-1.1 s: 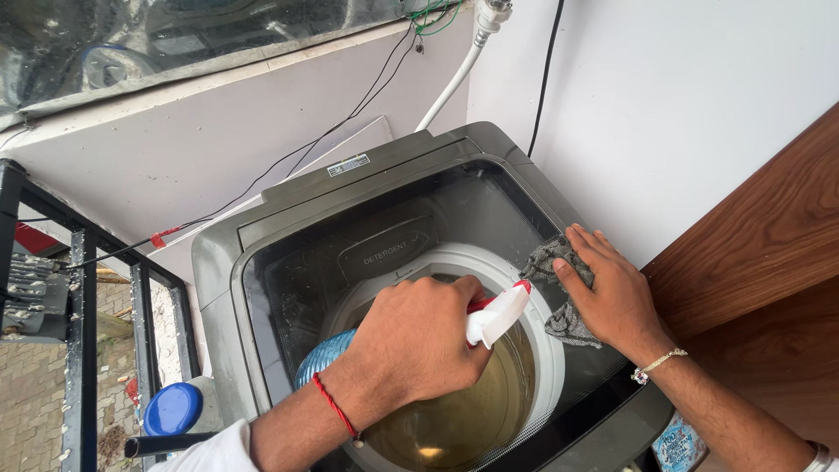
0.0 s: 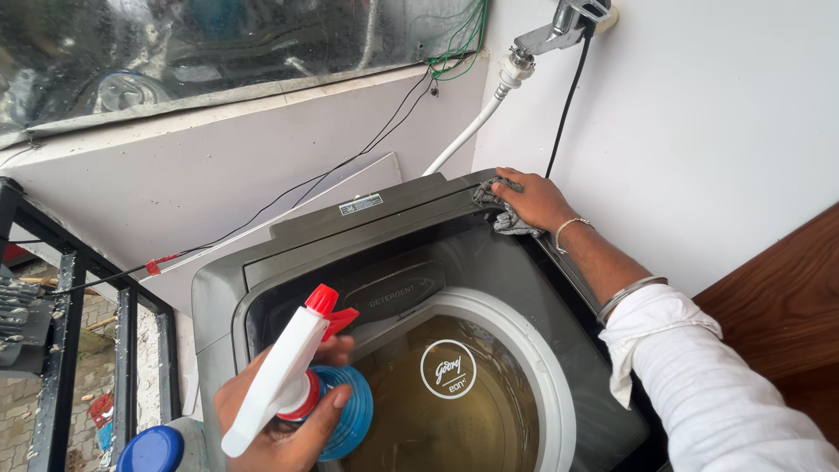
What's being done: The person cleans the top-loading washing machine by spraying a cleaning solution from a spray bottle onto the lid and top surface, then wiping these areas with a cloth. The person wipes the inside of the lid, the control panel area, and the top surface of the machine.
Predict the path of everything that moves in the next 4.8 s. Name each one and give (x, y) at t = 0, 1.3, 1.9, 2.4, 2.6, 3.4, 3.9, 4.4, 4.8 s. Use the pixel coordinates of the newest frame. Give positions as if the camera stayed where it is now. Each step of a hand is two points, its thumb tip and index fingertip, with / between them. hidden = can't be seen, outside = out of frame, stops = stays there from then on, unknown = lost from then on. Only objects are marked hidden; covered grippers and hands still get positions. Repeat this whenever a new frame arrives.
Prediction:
blue spray bottle with white and red trigger: (308, 389) (318, 407) stops
gray cleaning cloth: (506, 210) (535, 273) (610, 369) (624, 436) (612, 433) (427, 284) (475, 238) (510, 285) (487, 345)
left hand: (347, 394)/(324, 335) (248, 313)/(228, 285) (272, 304)/(248, 274) (274, 303)/(249, 276) (276, 302)/(251, 276) (275, 307)/(248, 280) (277, 309)/(248, 283) (279, 311)/(249, 284) (295, 330)/(251, 279)
right hand: (495, 188)/(499, 174) (524, 262)/(517, 232) (596, 360)/(588, 316) (597, 437)/(585, 379) (583, 433)/(569, 372) (411, 285)/(406, 247) (464, 224)/(469, 201) (494, 290)/(483, 250) (466, 362)/(453, 305)

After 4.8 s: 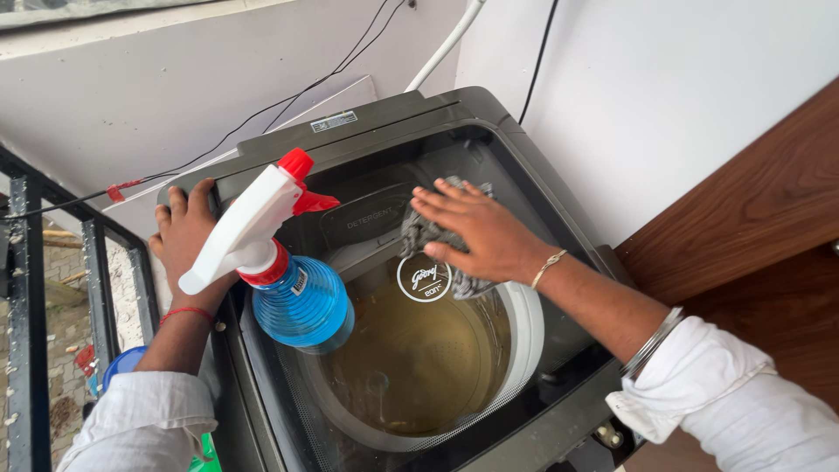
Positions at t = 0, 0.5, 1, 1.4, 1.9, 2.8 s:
gray cleaning cloth: (446, 236) (426, 363) (488, 279) (537, 273) (552, 343) (480, 182)
left hand: (258, 234)/(207, 182) (255, 236)/(206, 182) (253, 231)/(215, 188) (245, 238)/(201, 182) (237, 211)/(200, 182) (233, 214)/(200, 190)
right hand: (425, 251)/(413, 200) (410, 392)/(382, 331) (467, 279)/(456, 235) (524, 267)/(517, 225) (536, 348)/(517, 305) (474, 171)/(488, 133)

